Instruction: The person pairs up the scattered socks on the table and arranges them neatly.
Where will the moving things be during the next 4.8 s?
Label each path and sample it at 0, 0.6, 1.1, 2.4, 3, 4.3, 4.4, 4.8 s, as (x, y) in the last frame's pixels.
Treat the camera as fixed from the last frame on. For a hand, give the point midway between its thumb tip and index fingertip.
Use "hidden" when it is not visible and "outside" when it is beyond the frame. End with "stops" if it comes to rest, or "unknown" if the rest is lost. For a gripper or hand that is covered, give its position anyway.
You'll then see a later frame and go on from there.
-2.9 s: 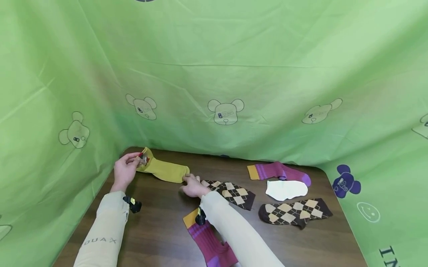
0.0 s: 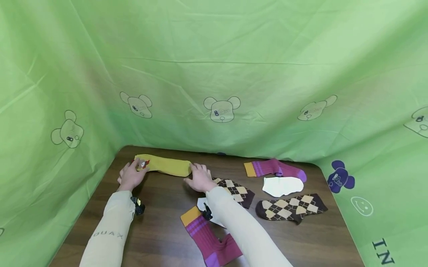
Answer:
left hand: (146, 163) (160, 155) (174, 154) (204, 169) (209, 176) (205, 182) (206, 184) (206, 188)
right hand: (191, 172) (197, 163) (204, 160) (234, 171) (244, 177) (248, 193) stops

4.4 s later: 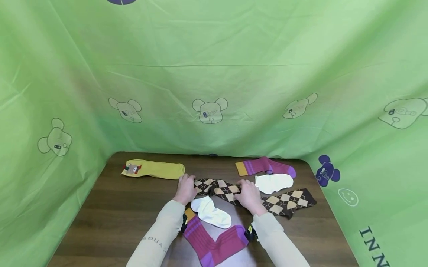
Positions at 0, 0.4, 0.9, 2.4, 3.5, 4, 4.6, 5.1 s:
brown argyle sock: (217, 188) (217, 188) (217, 188) (212, 180) (196, 182) (185, 182) (178, 181) (167, 180)
left hand: (198, 185) (199, 189) (199, 186) (189, 170) (168, 172) (158, 170) (145, 169) (133, 169)
right hand: (240, 191) (240, 192) (240, 193) (242, 178) (230, 181) (220, 179) (211, 182) (205, 183)

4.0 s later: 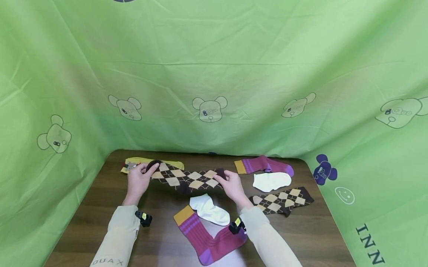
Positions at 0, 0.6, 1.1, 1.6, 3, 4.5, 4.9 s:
brown argyle sock: (185, 179) (178, 179) (166, 178) (158, 176) (150, 188) stops
left hand: (157, 168) (145, 167) (133, 167) (121, 169) (116, 178) (122, 174) (135, 162)
right hand: (219, 177) (211, 180) (204, 181) (196, 176) (182, 189) (182, 180) (185, 171)

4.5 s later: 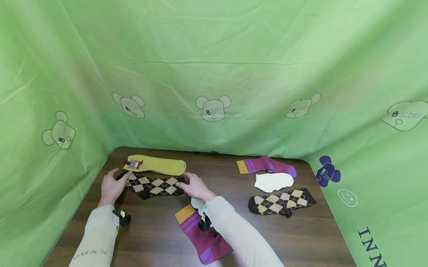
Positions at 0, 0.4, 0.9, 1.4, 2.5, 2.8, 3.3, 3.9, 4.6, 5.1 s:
left hand: (125, 171) (137, 160) (154, 156) (170, 156) (200, 166) (209, 172) (223, 177) (238, 185) (255, 202) (260, 213)
right hand: (184, 179) (187, 170) (194, 163) (204, 160) (230, 165) (240, 168) (262, 170) (286, 174) (302, 182) (308, 190)

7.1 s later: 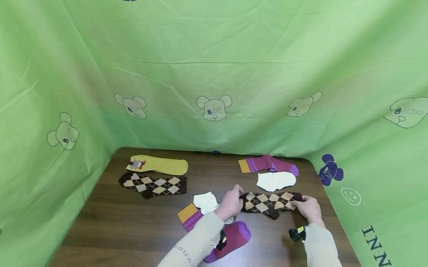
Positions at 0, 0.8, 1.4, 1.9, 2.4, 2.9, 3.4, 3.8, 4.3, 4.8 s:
brown argyle sock: (271, 203) (272, 204) (267, 197) (261, 193) (253, 190) (244, 184) (237, 184) (229, 181) (218, 181) (208, 179)
left hand: (246, 200) (251, 192) (245, 183) (236, 178) (227, 174) (214, 169) (205, 165) (197, 165) (187, 162) (177, 163)
right hand: (301, 203) (302, 198) (296, 197) (293, 193) (287, 192) (281, 191) (276, 191) (269, 185) (257, 184) (245, 181)

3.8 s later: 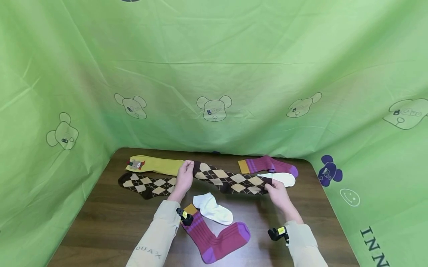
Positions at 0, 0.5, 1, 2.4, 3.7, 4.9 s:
brown argyle sock: (229, 182) (218, 181) (208, 180) (184, 171) (156, 166) (151, 182)
left hand: (197, 165) (187, 162) (177, 163) (152, 159) (121, 150) (119, 166)
right hand: (268, 185) (256, 184) (245, 182) (223, 175) (197, 168) (186, 182)

